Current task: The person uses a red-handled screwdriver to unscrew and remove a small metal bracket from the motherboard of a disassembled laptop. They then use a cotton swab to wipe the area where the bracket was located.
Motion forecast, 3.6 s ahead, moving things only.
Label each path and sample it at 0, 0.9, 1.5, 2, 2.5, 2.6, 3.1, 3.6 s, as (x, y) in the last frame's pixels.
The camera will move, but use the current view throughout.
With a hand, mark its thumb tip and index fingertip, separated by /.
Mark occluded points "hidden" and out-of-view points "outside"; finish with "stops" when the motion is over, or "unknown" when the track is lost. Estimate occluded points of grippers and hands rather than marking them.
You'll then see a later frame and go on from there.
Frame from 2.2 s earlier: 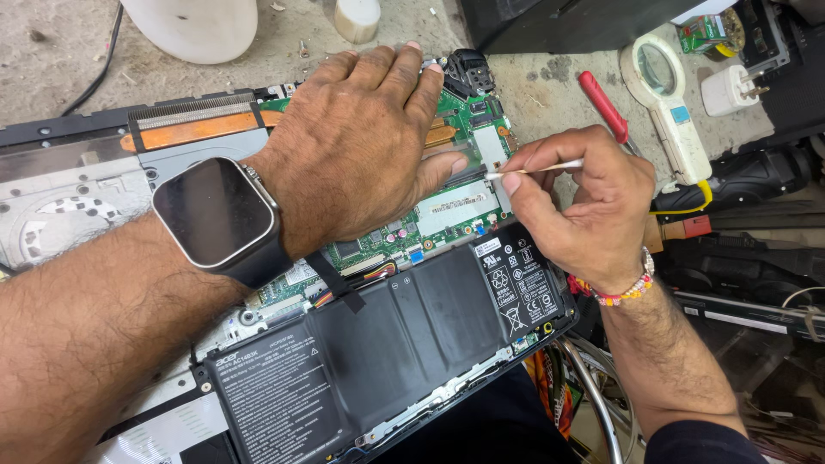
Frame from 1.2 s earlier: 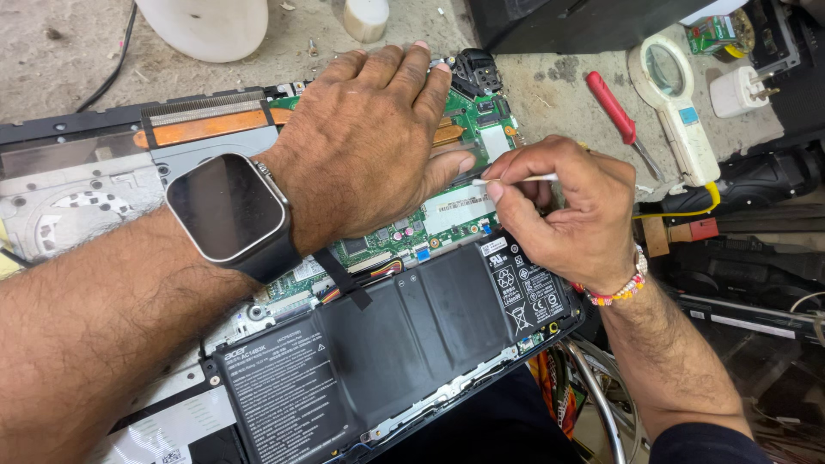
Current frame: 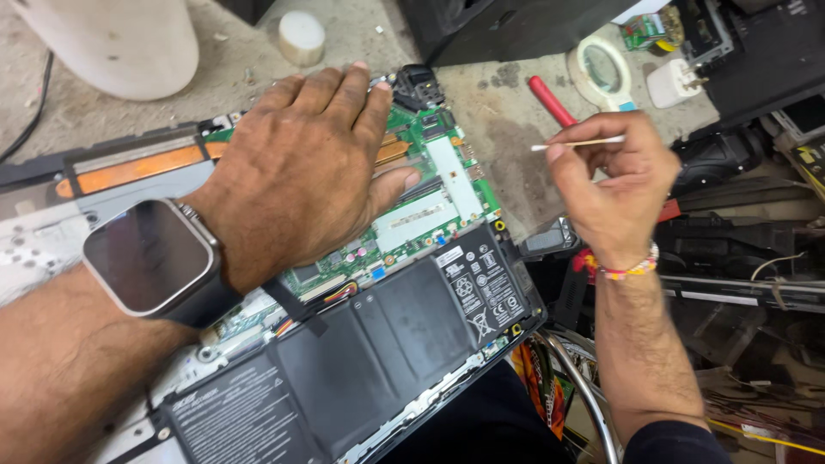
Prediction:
white cotton swab: (579, 143) (561, 108) (520, 143) stops
red-handled screwdriver: (556, 107) (556, 107) (556, 107) (569, 115) (696, 151) (670, 180) (669, 154) (574, 184)
left hand: (411, 176)/(373, 85) (394, 162)/(350, 54) (402, 175)/(360, 80) (409, 167)/(370, 65) (415, 184)/(380, 91) (417, 181)/(381, 86) (416, 178)/(379, 85) (412, 180)/(372, 83)
right hand: (552, 143)/(565, 132) (532, 120)/(547, 94) (557, 131)/(572, 121) (554, 135)/(577, 125) (645, 141)/(652, 130) (585, 155)/(600, 151) (575, 157)/(588, 150) (466, 188)/(483, 183)

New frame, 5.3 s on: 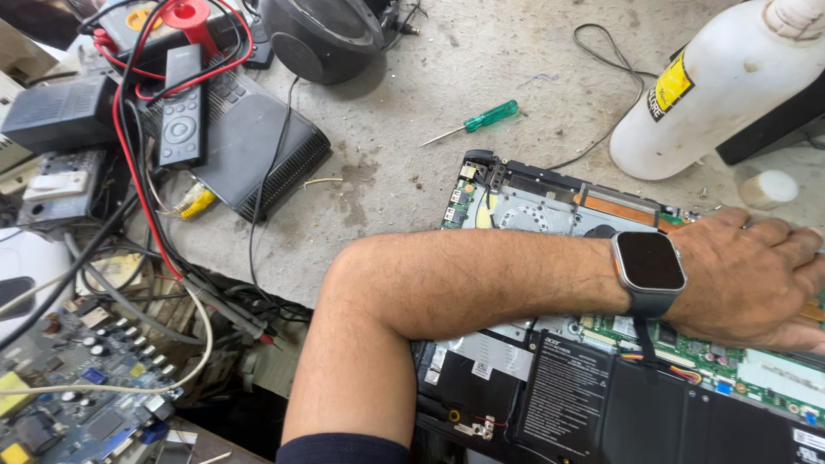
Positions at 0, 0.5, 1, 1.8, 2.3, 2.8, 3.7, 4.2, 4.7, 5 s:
left hand: (819, 349)/(812, 272) (821, 361)/outside outside outside outside outside stops

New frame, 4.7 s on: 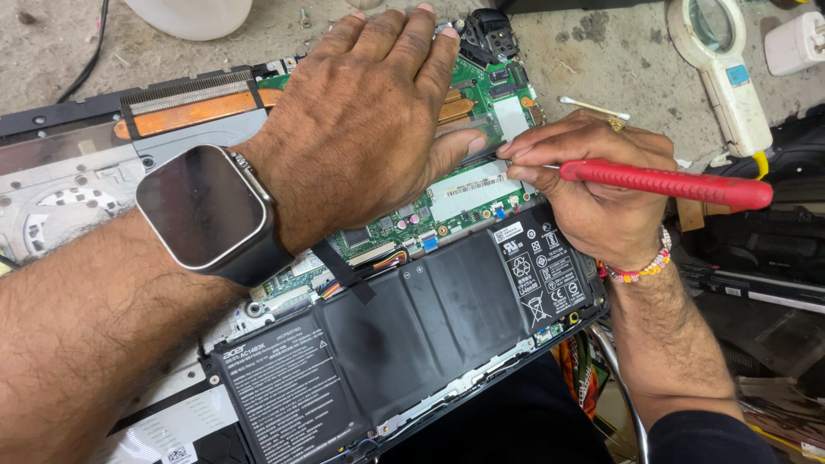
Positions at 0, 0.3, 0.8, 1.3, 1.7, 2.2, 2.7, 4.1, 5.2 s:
right hand: (510, 165)/(531, 156) (508, 166)/(529, 157) (507, 165)/(528, 156) (507, 168)/(525, 159) (507, 166)/(528, 159) (508, 166)/(527, 158) (506, 169)/(524, 160) (500, 174)/(520, 162) (499, 180)/(518, 169)

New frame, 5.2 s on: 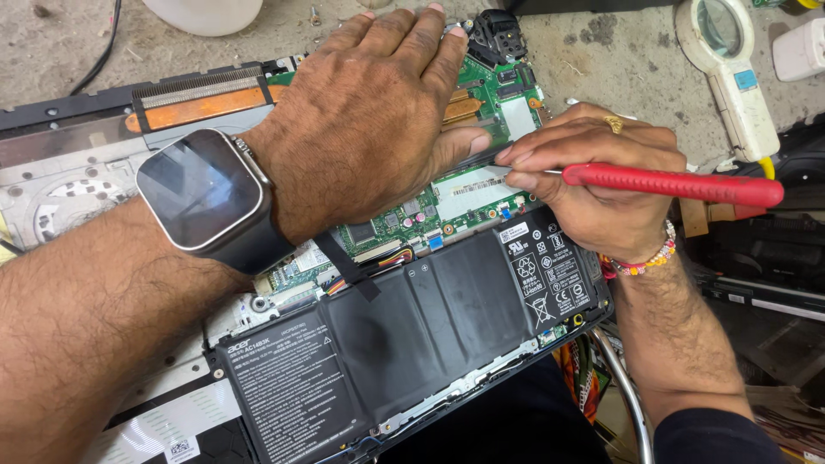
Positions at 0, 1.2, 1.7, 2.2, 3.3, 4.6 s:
red-handled screwdriver: (647, 180) (612, 200) (610, 203) (614, 200) (610, 201) (606, 205)
right hand: (507, 176)/(527, 164) (476, 184)/(493, 171) stops

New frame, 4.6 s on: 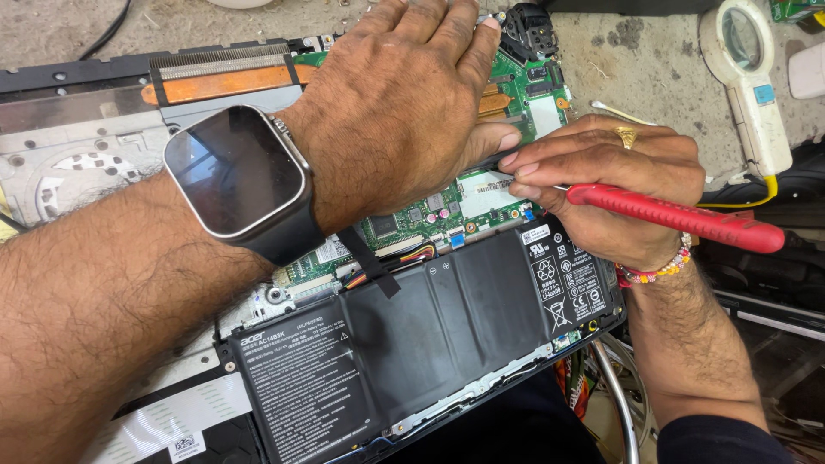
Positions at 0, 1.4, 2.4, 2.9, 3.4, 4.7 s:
red-handled screwdriver: (650, 210) (651, 209) (668, 218) (645, 214) (649, 203) (647, 206)
left hand: (510, 137)/(480, 22) (511, 136)/(484, 19) (514, 140)/(488, 23) (513, 142)/(497, 23) (469, 151)/(486, 20) (464, 142)/(486, 12)

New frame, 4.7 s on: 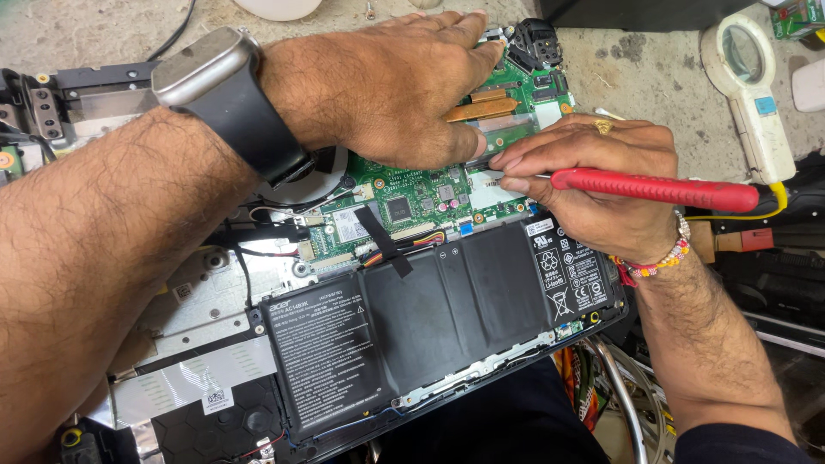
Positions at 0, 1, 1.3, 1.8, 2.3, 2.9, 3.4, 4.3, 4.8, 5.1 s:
red-handled screwdriver: (632, 187) (625, 203) (624, 203) (625, 198) (623, 201) (627, 197) (625, 200) (624, 201) (631, 191) (627, 195)

